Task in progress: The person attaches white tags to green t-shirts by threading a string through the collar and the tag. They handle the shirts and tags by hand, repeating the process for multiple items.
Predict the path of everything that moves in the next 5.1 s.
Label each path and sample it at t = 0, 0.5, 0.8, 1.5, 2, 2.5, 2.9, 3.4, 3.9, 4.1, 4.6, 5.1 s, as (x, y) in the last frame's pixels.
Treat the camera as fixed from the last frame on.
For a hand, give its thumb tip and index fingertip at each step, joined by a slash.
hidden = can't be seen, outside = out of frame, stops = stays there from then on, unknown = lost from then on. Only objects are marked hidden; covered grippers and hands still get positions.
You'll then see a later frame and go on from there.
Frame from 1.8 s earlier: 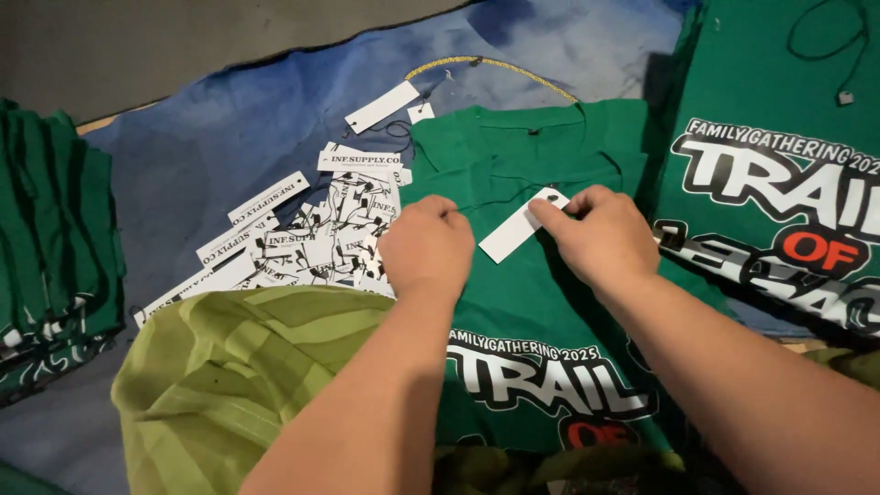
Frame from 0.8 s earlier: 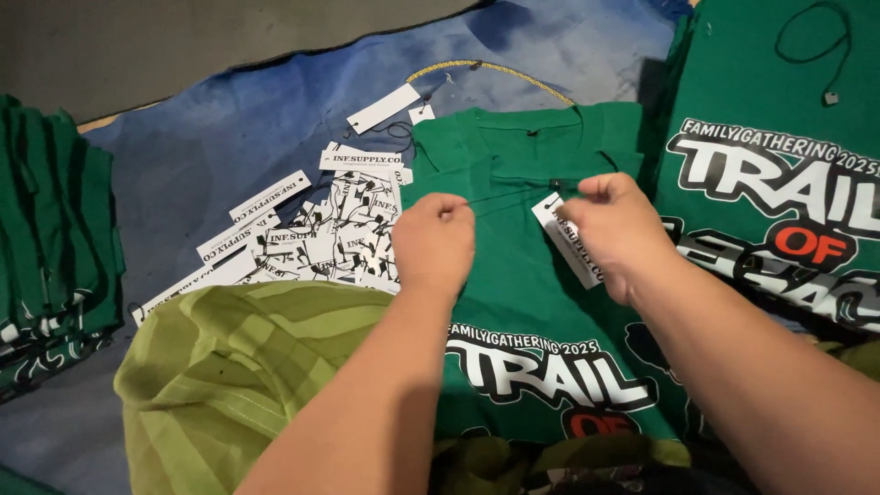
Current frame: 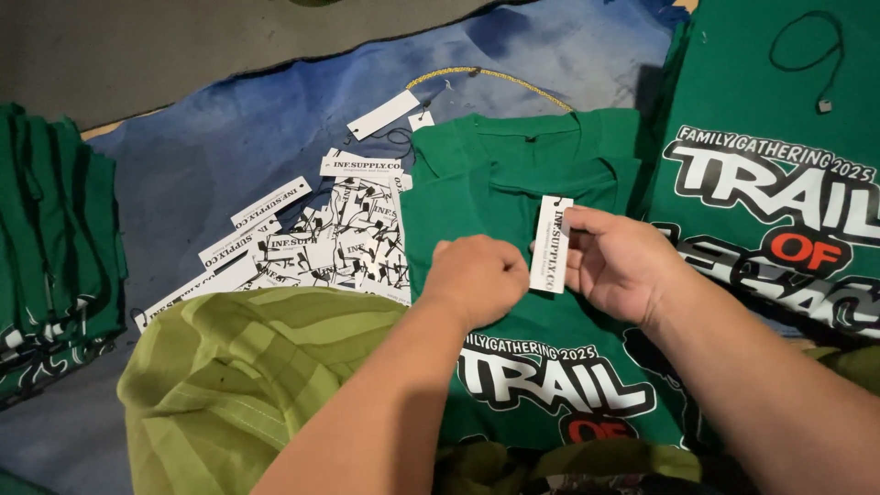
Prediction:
white paper hang tag with black string: (551, 245) (555, 250) (555, 238) (591, 235) (563, 230) (567, 205) (554, 217) (546, 219) (543, 218) (543, 218) (545, 217) (505, 200)
green printed t-shirt: (543, 316) (543, 316) (543, 316) (543, 316) (543, 316) (543, 316) (543, 316) (543, 316) (543, 316) (537, 305) (541, 305) (531, 277)
left hand: (510, 272)/(516, 290) (534, 226)/(535, 249) (537, 256)/(533, 254) (535, 261)/(535, 270) (536, 253)/(543, 250) (508, 250)/(508, 218) (514, 226)/(515, 225) (454, 194)/(443, 167) (438, 200)/(426, 173) (435, 190)/(421, 166) (422, 198)/(408, 180) (376, 187)/(347, 191)
right hand: (565, 216)/(552, 210) (550, 232)/(551, 222) (552, 223)/(561, 223) (585, 212)/(581, 224) (561, 220)/(568, 216) (580, 211)/(581, 211) (552, 233)/(560, 226) (560, 235)/(554, 199) (563, 226)/(553, 201) (563, 233)/(552, 211) (582, 191)/(574, 182) (552, 202)/(559, 152)

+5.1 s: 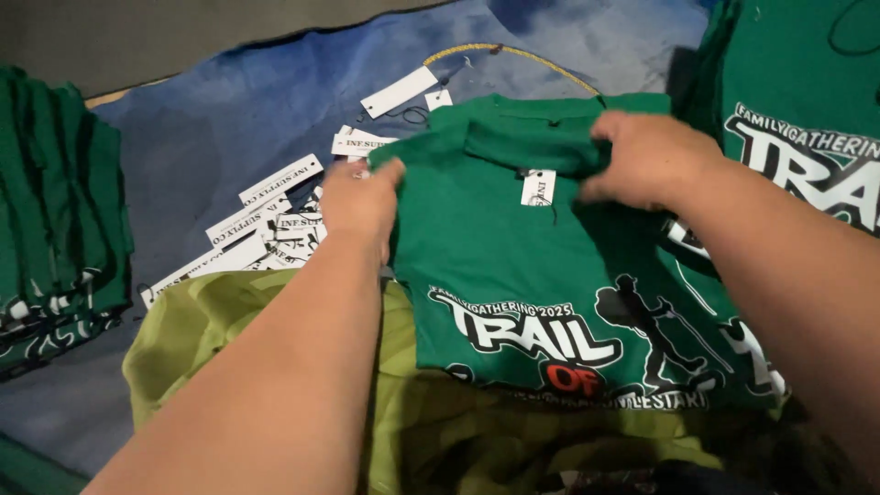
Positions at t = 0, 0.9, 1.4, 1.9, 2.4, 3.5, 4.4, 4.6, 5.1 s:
white paper hang tag with black string: (538, 188) (548, 184) (730, 94) outside outside stops
green printed t-shirt: (557, 272) (578, 271) (696, 241) outside (856, 153) outside stops
green printed t-shirt: (550, 110) (550, 110) (550, 110) (550, 110) (550, 110) (550, 110) (613, 275) (621, 282) (628, 308)
left hand: (399, 166)/(367, 168) (463, 230)/(456, 192) (602, 166)/(615, 61) (821, 10)/outside (840, 194)/(842, 91) (685, 438)/(616, 311) (579, 353)/(572, 336) (543, 312)/(535, 314) (629, 298)/(589, 305)
right hand: (586, 193)/(598, 139) (623, 231)/(628, 197) (825, 150)/(817, 110) outside outside (637, 353)/(614, 292) (656, 349)/(648, 348) (653, 339)/(651, 362) (644, 366)/(669, 386)

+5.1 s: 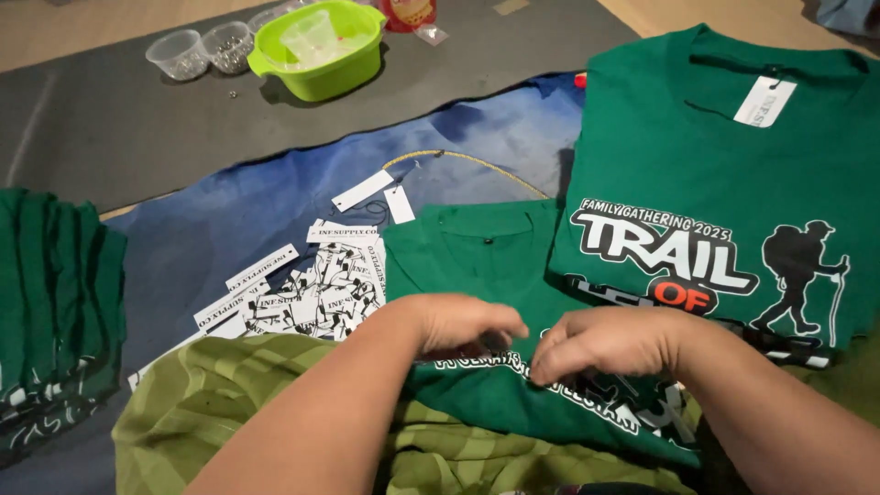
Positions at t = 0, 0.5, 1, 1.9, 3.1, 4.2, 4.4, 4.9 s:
white paper hang tag with black string: hidden (344, 253) (333, 248) (487, 304) (552, 313) (525, 312) stops
left hand: (524, 324)/(508, 338) (343, 273)/(337, 255) (300, 250)/(302, 250) (471, 300)/(478, 295) (492, 309)/(481, 312) (504, 306)/(491, 313) (512, 319)/(499, 317) (499, 324)/(497, 329)
right hand: (528, 373)/(551, 390) (527, 343)/(524, 334) (528, 337)/(527, 336) (508, 333)/(486, 300) (540, 296)/(525, 291) (519, 336)/(491, 278) (499, 340)/(477, 309) (520, 332)/(506, 325)

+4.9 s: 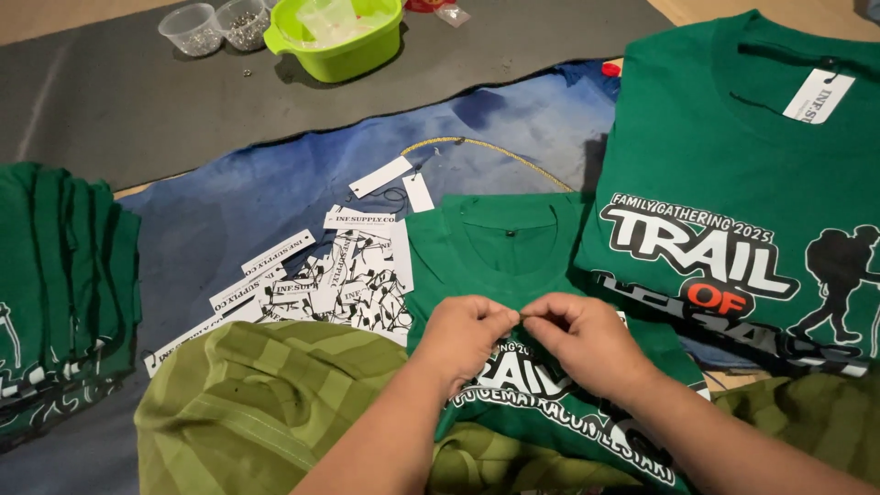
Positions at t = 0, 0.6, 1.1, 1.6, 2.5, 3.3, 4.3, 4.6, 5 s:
left hand: (513, 320)/(510, 325) (502, 293)/(509, 309) (490, 236)/(487, 231) (486, 236)/(486, 232) (481, 232)/(487, 236) (480, 240)/(483, 233) (486, 244)/(499, 257) (488, 229)/(494, 234) (482, 228)/(492, 229)
right hand: (535, 328)/(521, 321) (527, 296)/(519, 299) (525, 229)/(523, 224) (511, 235)/(512, 230) stops

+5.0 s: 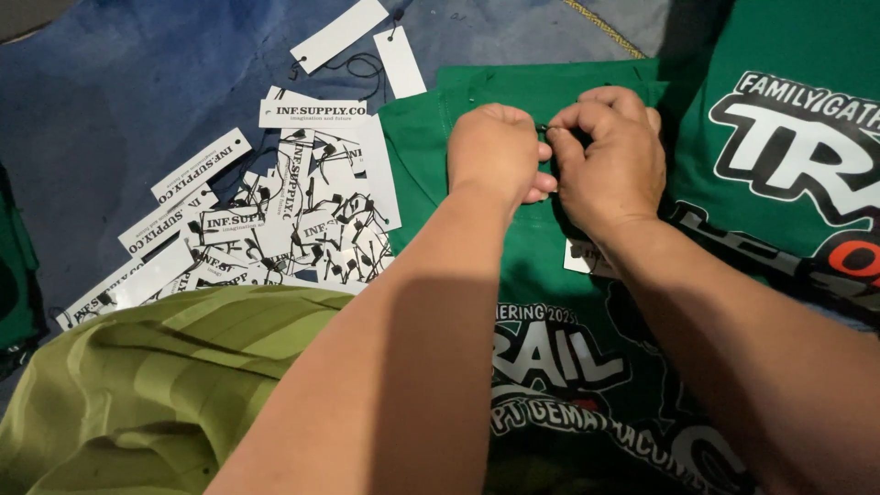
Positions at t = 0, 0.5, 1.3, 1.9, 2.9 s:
left hand: (519, 130)/(533, 129) (537, 137)/(539, 139) (519, 121)/(527, 131) (512, 130)/(528, 130) (525, 125)/(533, 137)

